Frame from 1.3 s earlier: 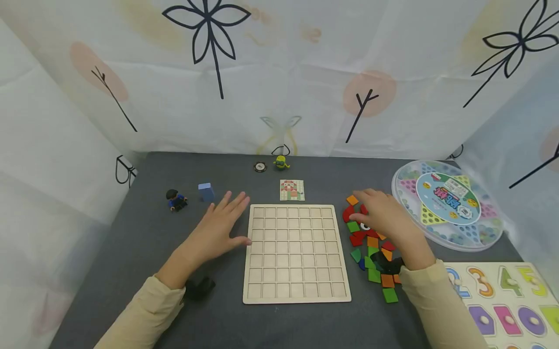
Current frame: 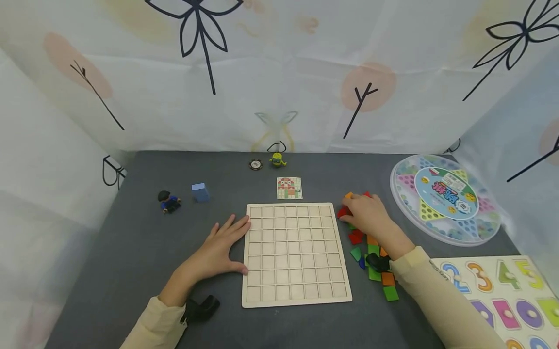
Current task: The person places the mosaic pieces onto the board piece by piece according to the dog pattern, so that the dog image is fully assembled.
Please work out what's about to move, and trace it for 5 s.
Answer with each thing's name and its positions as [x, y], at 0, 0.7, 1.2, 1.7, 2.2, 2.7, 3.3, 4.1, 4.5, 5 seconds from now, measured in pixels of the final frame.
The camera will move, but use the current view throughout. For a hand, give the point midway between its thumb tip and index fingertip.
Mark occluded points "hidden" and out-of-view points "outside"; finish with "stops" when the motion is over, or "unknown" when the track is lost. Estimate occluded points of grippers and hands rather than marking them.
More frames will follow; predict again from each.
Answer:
red quarter-circle tile: [343, 212] [339, 207] [273, 207] [267, 211] stops
orange square tile: [348, 195] [348, 195] [348, 195] [348, 195] [348, 195] [348, 195] [347, 196] [279, 211] stops
right hand: [337, 215] [331, 211] [268, 210] [262, 212] [266, 213] [348, 193] [342, 197] [274, 212] [292, 204] [359, 198]

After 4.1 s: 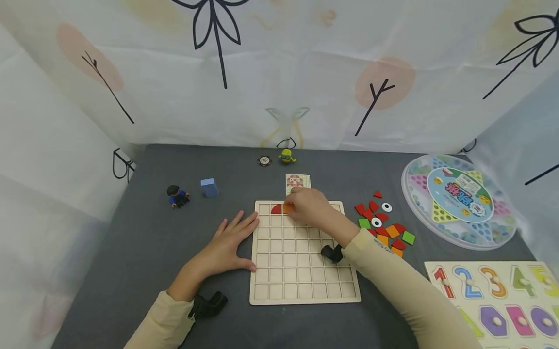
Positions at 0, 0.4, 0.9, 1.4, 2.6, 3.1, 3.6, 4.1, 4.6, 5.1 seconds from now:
red quarter-circle tile: [374, 206] [374, 206] [374, 206] [373, 204] [371, 200] [370, 198] [338, 195] [299, 206] stops
right hand: [282, 210] [301, 202] [370, 197] [367, 205] [364, 202] [363, 199] [331, 198] [293, 208] [292, 211] [352, 204]

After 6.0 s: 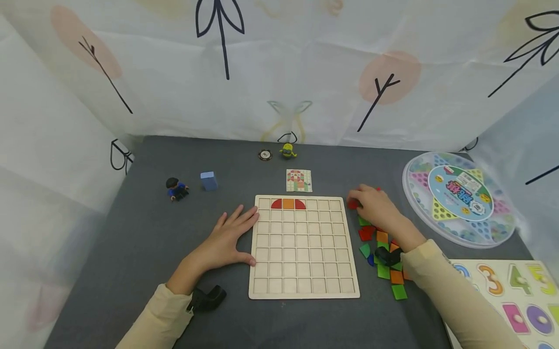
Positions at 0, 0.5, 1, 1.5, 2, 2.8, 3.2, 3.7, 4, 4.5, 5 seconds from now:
red quarter-circle tile: [353, 204] [354, 202] [353, 203] [352, 203] [319, 202] [265, 210] [264, 213] stops
right hand: [348, 206] [344, 206] [345, 206] [344, 204] [309, 204] [258, 214] [260, 214] [259, 216] [296, 201] [357, 220] [350, 219]

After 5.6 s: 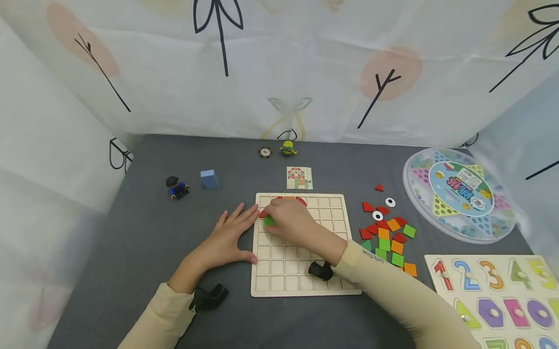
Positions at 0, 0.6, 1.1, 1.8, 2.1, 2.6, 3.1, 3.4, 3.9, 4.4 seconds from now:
red quarter-circle tile: [373, 229] [373, 229] [371, 227] [369, 226] [365, 219] [359, 219] [283, 225] [263, 236] stops
right hand: [261, 223] [255, 226] [333, 207] [365, 230] [357, 223] [352, 223] [281, 228] [260, 238] [261, 237] [359, 211]

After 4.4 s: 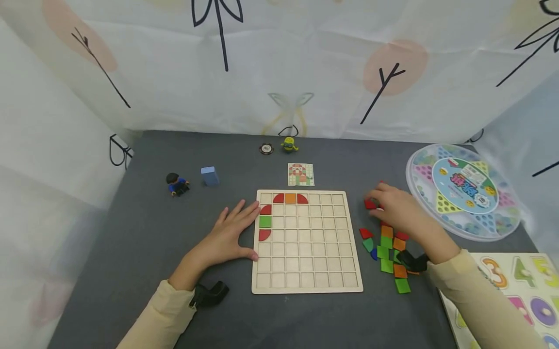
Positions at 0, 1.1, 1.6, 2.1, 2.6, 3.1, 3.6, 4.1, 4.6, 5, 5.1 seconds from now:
round white eye tile: hidden [296, 206] [277, 210] stops
small red triangle tile: [382, 185] [382, 185] [382, 185] [382, 185] [382, 185] [382, 185] [380, 183] [328, 196] [291, 210] stops
right hand: [361, 208] [291, 209] [272, 212] [335, 194] [382, 209] [381, 190] [378, 184] [325, 198] [288, 212] [300, 203] [311, 198]

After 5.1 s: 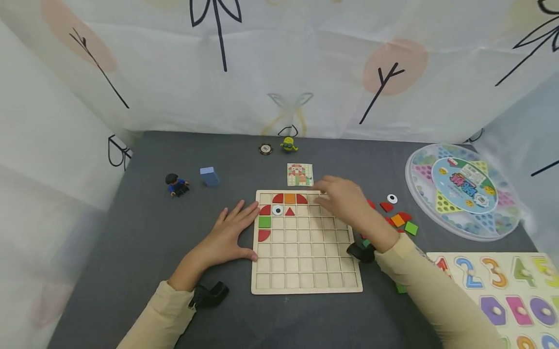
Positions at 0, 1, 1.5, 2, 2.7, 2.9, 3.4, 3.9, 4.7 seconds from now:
round white eye tile: [392, 199] [392, 197] [333, 201] [302, 211] [301, 210] [303, 210] [303, 210] [303, 210] hidden
red quarter-circle tile: [371, 204] [371, 204] [371, 204] [371, 204] [371, 204] [371, 204] [371, 204] [369, 202] [303, 212]
right hand: [310, 198] [388, 198] [326, 204] [297, 214] [296, 214] [303, 211] [368, 202] [363, 206] [299, 215]

